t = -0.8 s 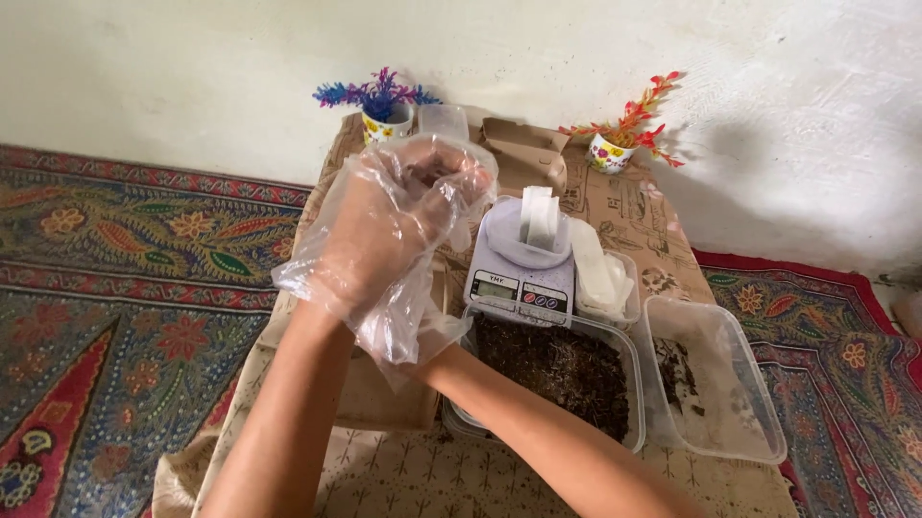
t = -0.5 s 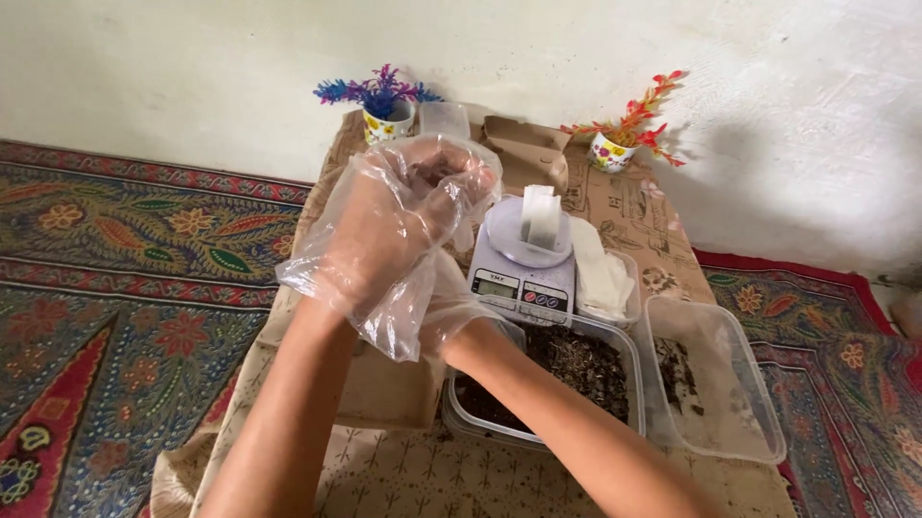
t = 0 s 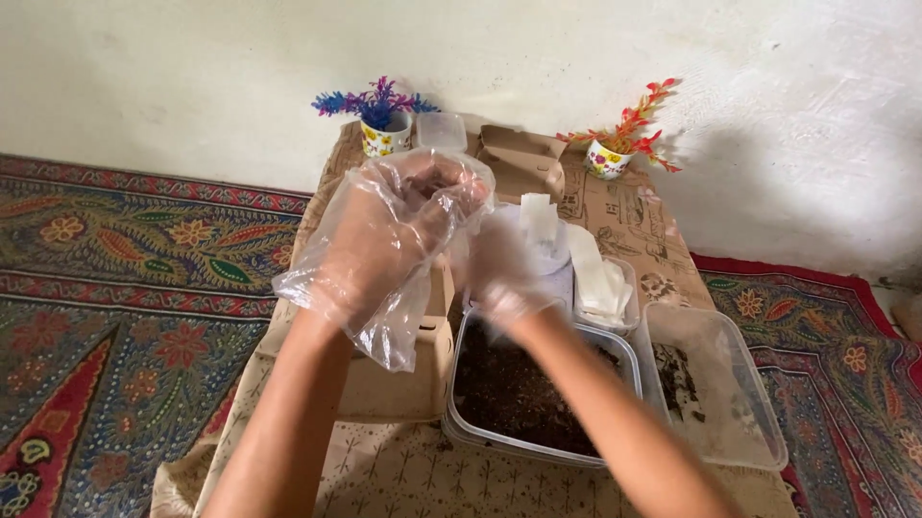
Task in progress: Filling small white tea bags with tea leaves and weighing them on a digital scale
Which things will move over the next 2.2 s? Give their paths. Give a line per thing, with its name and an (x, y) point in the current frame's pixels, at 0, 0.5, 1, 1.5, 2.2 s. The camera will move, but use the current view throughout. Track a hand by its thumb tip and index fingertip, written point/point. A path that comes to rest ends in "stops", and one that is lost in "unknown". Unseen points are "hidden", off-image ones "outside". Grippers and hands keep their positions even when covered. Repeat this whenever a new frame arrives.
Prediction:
small white tea bag: (539, 220) (539, 219) (551, 219) (557, 220) (607, 243)
left hand: (469, 209)/(482, 182) (485, 201)/(485, 196) (498, 199)/(503, 206) (504, 230)/(517, 214) (558, 283)/(562, 259)
right hand: (471, 251)/(457, 261) (537, 219)/(551, 190) (555, 217)/(553, 198) (559, 202)/(568, 184) (561, 273)/(575, 237)

